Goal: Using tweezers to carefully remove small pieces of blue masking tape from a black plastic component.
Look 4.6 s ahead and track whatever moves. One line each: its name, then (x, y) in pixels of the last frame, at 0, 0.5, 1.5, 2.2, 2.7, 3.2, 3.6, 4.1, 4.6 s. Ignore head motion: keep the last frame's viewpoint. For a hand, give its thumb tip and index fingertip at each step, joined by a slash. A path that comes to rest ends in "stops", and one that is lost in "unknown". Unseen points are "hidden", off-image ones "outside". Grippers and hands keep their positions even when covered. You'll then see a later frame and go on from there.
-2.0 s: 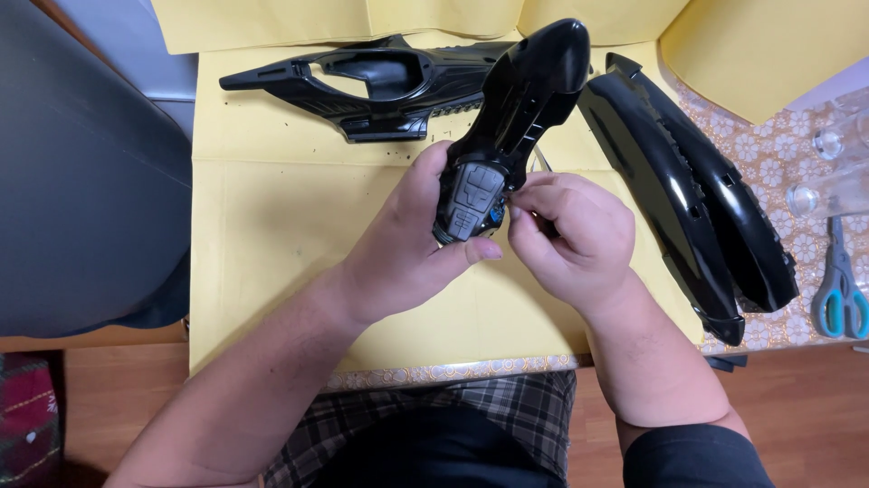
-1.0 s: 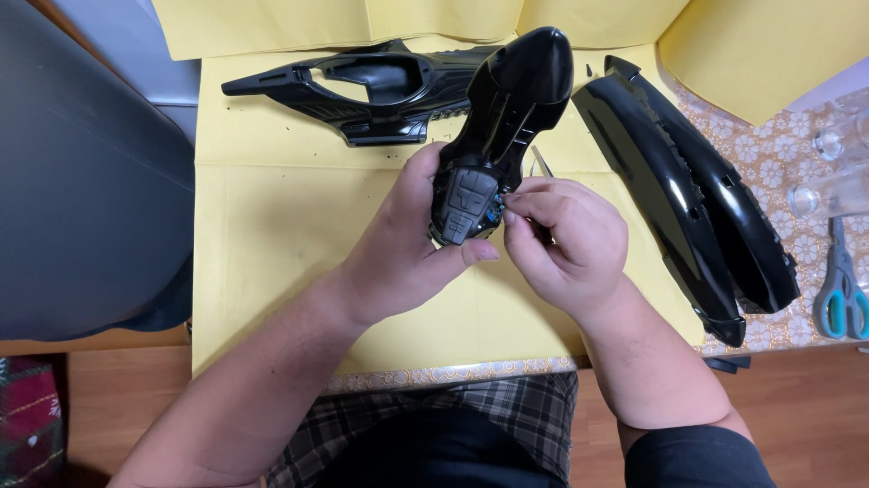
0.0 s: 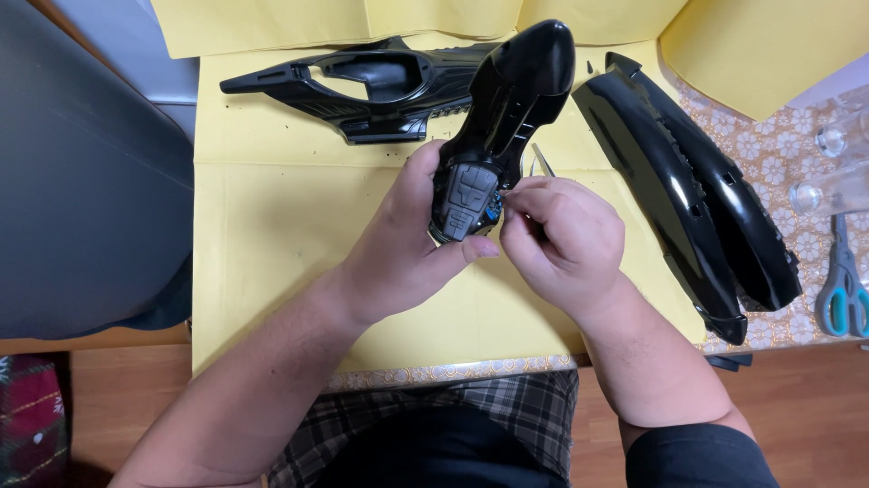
black plastic model cockpit part with blue tape: (489, 141) (482, 135) (488, 140) (470, 138) (450, 142) (459, 149) stops
small thin black-handled pick tool: (527, 220) (529, 223) (530, 220) (532, 215) (515, 207) (519, 211) stops
left hand: (497, 241)/(466, 159) (497, 242)/(469, 160) (497, 242)/(473, 163) (484, 239)/(454, 144) (481, 224)/(458, 159) (477, 228)/(468, 169) (478, 233)/(469, 174) stops

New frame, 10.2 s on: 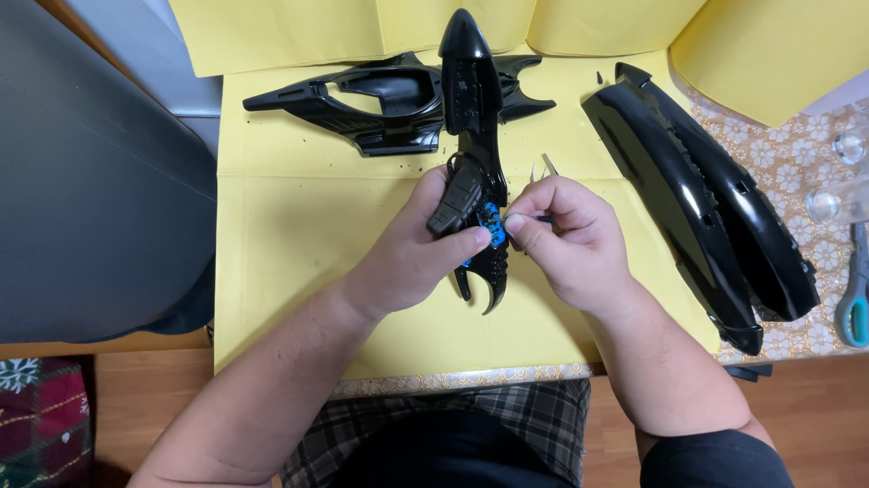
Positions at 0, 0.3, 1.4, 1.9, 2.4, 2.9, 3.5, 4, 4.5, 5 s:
black plastic model cockpit part with blue tape: (475, 164) (476, 165) (485, 170) (482, 163) (463, 142) (473, 148) (447, 132) (450, 134) (464, 137) (455, 140)
small thin black-handled pick tool: (532, 220) (531, 214) (534, 221) (533, 222) (529, 207) (532, 201) (516, 222) (504, 239) (504, 239) hidden
silver curved-tip tweezers: (550, 165) (550, 165) (550, 165) (550, 165) (550, 165) (550, 165) (550, 165) (558, 173) (606, 150) (597, 184)
left hand: (487, 234)/(482, 188) (486, 235)/(481, 188) (489, 245)/(475, 181) (496, 238)/(477, 172) (500, 239)/(459, 162) (494, 240)/(455, 158) (475, 217)/(436, 144) (462, 207)/(441, 131) (472, 219)/(456, 143) (495, 229)/(455, 156)
right hand: (508, 219)/(509, 221) (509, 212)/(510, 216) (512, 224)/(514, 227) (509, 228)/(515, 226) (512, 202)/(518, 205) (517, 190)/(523, 200) (528, 194)/(530, 202) (570, 192)/(554, 175) (612, 152)/(605, 158) (573, 193)/(567, 167)

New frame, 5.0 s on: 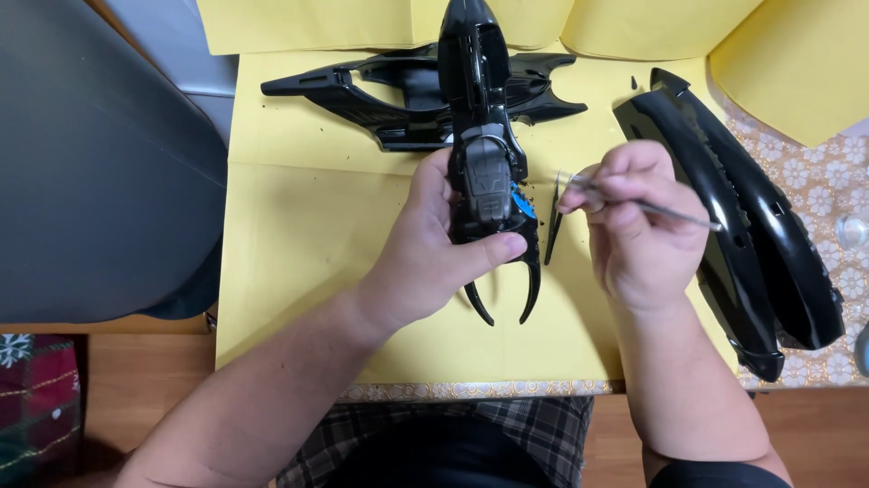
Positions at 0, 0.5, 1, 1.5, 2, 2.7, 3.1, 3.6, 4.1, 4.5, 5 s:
black plastic model cockpit part with blue tape: (485, 144) (479, 148) (478, 149) (481, 152) (483, 153) (483, 154) (483, 155) (490, 151) (495, 151) (496, 159) (498, 164)
silver curved-tip tweezers: (641, 205) (579, 255) (577, 262) (580, 256) (588, 256) (586, 261) (585, 261) (611, 269) (606, 282) stops
left hand: (521, 242)/(482, 161) (522, 245)/(478, 152) (522, 244)/(475, 150) (525, 250)/(480, 154) (523, 255)/(476, 155) (522, 254)/(478, 157) (522, 254)/(478, 158) (520, 264)/(475, 154) (518, 270)/(477, 161) stops
right hand: (611, 211)/(608, 182) (561, 250)/(567, 234) (561, 256)/(564, 246) (561, 249)/(567, 237) (574, 257)/(579, 240) (570, 259)/(574, 248) (568, 259)/(573, 248) (594, 270)/(598, 251) (586, 282)/(590, 266) (588, 285)/(592, 266) (591, 281)/(595, 261)

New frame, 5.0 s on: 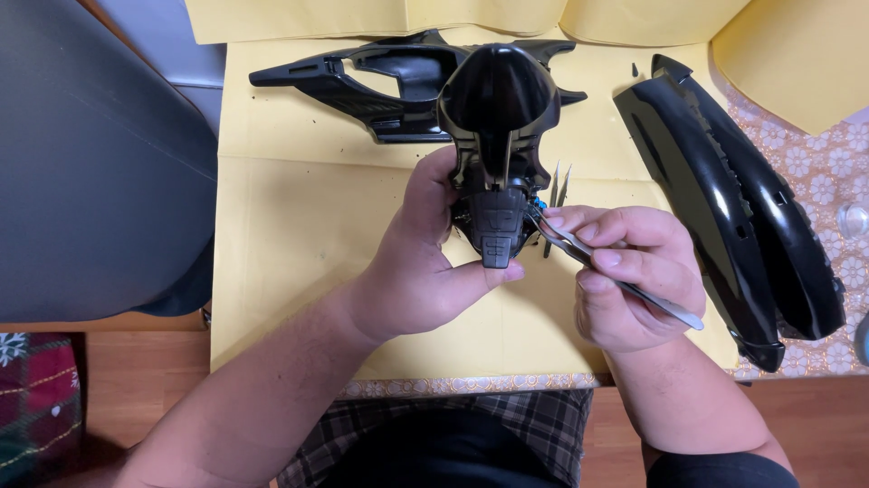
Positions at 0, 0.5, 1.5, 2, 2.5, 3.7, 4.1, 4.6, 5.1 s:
black plastic model cockpit part with blue tape: (498, 157) (501, 163) (501, 176) (491, 167) (485, 188) (515, 188) (516, 186) (516, 183) (513, 169)
silver curved-tip tweezers: (616, 277) (612, 283) (609, 292) (591, 296) (663, 223) (598, 187) stops
right hand: (595, 277)/(599, 258) (587, 278)/(588, 262) (582, 288)/(586, 275) (565, 281)/(569, 274) (659, 227)/(660, 206) (600, 182)/(590, 181) stops

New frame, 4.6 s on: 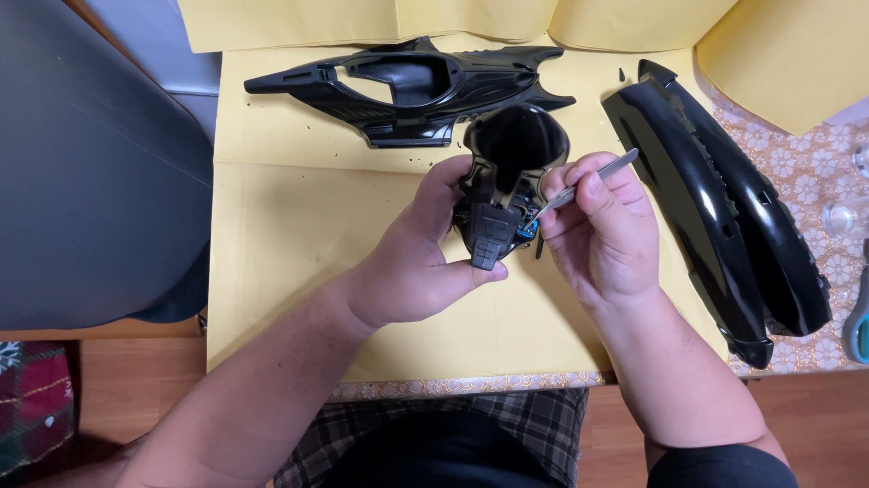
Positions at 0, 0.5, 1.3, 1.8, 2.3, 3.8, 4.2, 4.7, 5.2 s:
black plastic model cockpit part with blue tape: (505, 183) (502, 169) (483, 145) (473, 146) (473, 150) (478, 153) stops
silver curved-tip tweezers: (582, 184) (582, 184) (619, 204) (597, 234) (590, 229) (588, 228) (588, 230) (588, 228) (592, 224)
left hand: (500, 275)/(475, 164) (502, 271)/(476, 159) (497, 260)/(459, 132) (510, 248)/(467, 142) (507, 238)/(478, 150) (504, 246)/(485, 160) stops
right hand: (585, 182)/(576, 180) (582, 182)/(573, 179) (609, 216)/(608, 192) (571, 236)/(579, 215) (565, 228)/(570, 211) (567, 229)/(571, 209) (566, 232)/(569, 213) (569, 230)/(571, 211) (573, 228)/(576, 207)

